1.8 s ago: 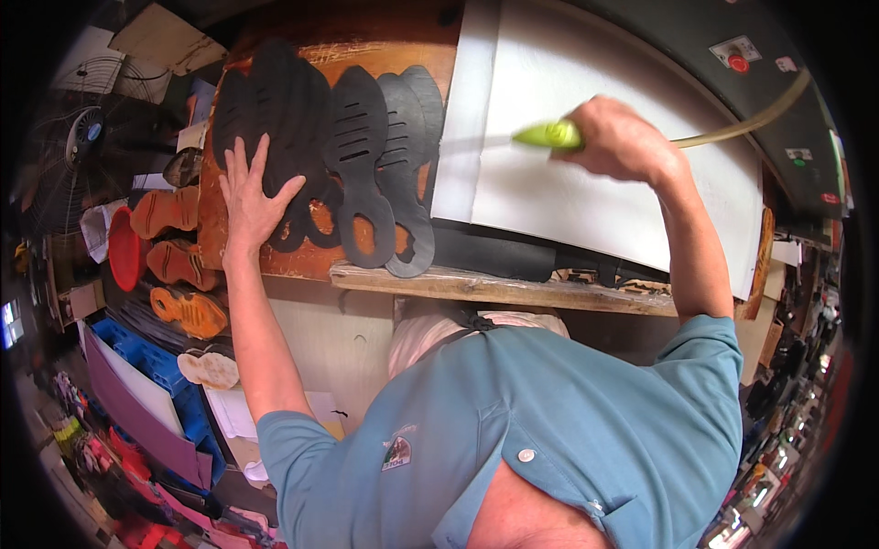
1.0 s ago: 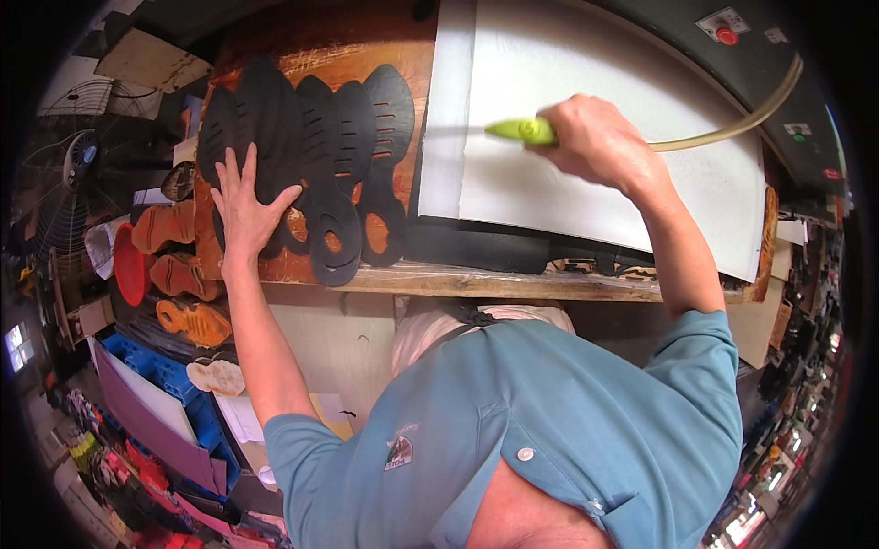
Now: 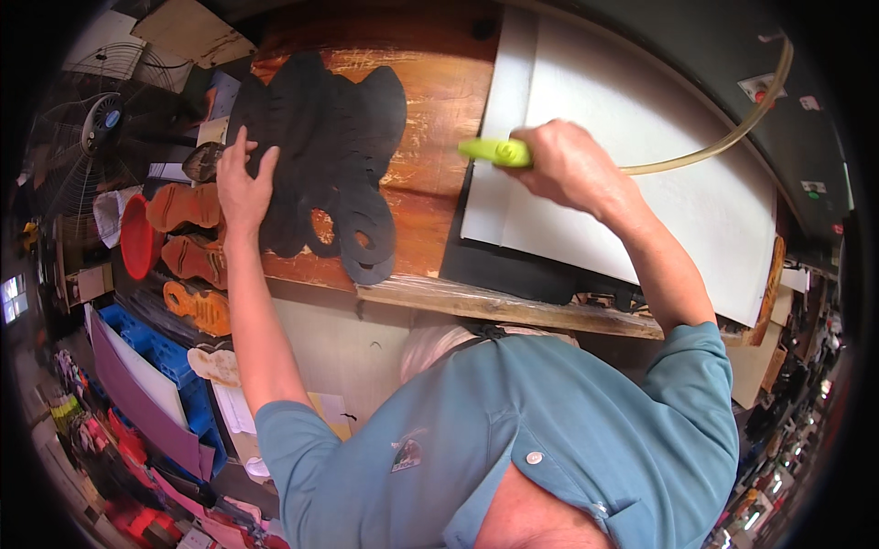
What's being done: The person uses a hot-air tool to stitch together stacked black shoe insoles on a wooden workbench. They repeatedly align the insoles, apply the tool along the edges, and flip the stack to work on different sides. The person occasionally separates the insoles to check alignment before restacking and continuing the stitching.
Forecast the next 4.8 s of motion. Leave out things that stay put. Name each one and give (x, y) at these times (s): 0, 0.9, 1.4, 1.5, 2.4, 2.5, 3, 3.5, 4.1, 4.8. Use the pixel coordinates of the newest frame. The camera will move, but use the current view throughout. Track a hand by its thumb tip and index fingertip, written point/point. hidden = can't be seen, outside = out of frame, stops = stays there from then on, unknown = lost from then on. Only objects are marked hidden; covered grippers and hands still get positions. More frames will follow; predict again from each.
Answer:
green air gun with hose: (500, 152) (420, 158) (443, 134) (447, 104) (556, 155) (535, 149) (505, 146) (505, 119) (498, 178) (587, 176)
stack of black insoles: (319, 158) (332, 161) (337, 158) (337, 158) (393, 160) (390, 161) (380, 158) (367, 157) (352, 162) (355, 158)
left hand: (282, 155)/(248, 126) (264, 162)/(246, 140) (264, 116)/(239, 106) (280, 116)/(248, 98) (348, 131)/(314, 108) (305, 132)/(280, 114) (337, 145)/(288, 117) (299, 133)/(270, 111) (279, 143)/(256, 120) (293, 139)/(273, 116)
right hand: (511, 177)/(529, 171) (436, 160)/(442, 145) (448, 143)/(463, 129) (447, 134)/(464, 122) (544, 168)/(559, 160) (523, 167)/(538, 160) (501, 161)/(513, 153) (497, 149)/(508, 144) (502, 191)/(511, 178) (579, 198)/(593, 192)

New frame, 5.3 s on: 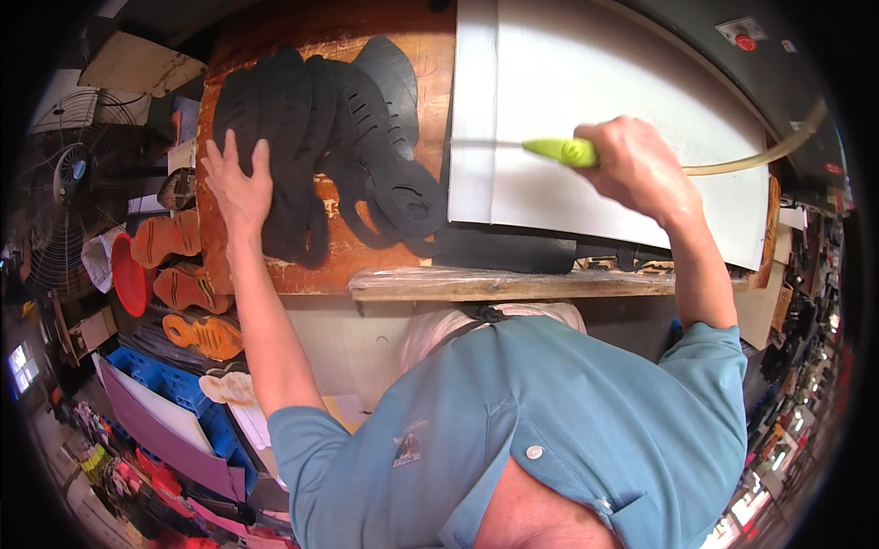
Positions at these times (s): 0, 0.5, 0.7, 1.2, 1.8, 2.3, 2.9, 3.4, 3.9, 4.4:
green air gun with hose: (566, 151) (562, 119) (557, 134) (530, 135) (492, 98) (237, 33) stops
stack of black insoles: (324, 151) (323, 149) (315, 150) (296, 160) (301, 160) (318, 160) (335, 159) (312, 159) (301, 174) (350, 188)
left hand: (267, 143)/(231, 127) (353, 164)/(301, 115) (345, 153)/(285, 112) (330, 175)/(300, 116) (255, 141)/(215, 133) (262, 157)/(238, 142) (292, 162)/(262, 152) (279, 184)/(273, 158) (284, 217)/(258, 178) (357, 204)/(319, 143)
right hand: (571, 167)/(587, 163) (564, 139)/(576, 137) (562, 157)/(573, 152) (542, 135)/(552, 132) (494, 106)/(511, 101) (405, 140)/(398, 93) (321, 143)/(340, 147) (302, 183)/(303, 165) (389, 85)/(394, 22) (386, 68)/(384, 85)

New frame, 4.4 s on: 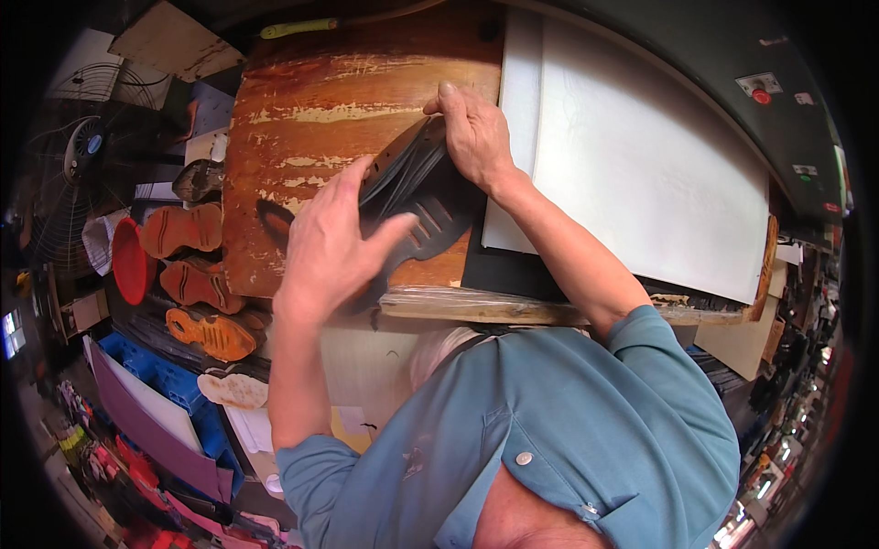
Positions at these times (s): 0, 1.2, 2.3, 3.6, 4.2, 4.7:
stack of black insoles: (385, 203) (353, 185) (339, 212) (343, 214) (370, 236) (414, 241)
left hand: (397, 221)/(366, 156) (355, 206)/(343, 169) (297, 230)/(293, 217) (350, 250)/(316, 200) (371, 253)/(349, 221) (398, 276)/(385, 222)
right hand: (438, 92)/(430, 106) (403, 181)/(377, 117) (389, 204)/(374, 160) (397, 205)/(381, 166) (406, 229)/(398, 184) (451, 202)/(430, 145)

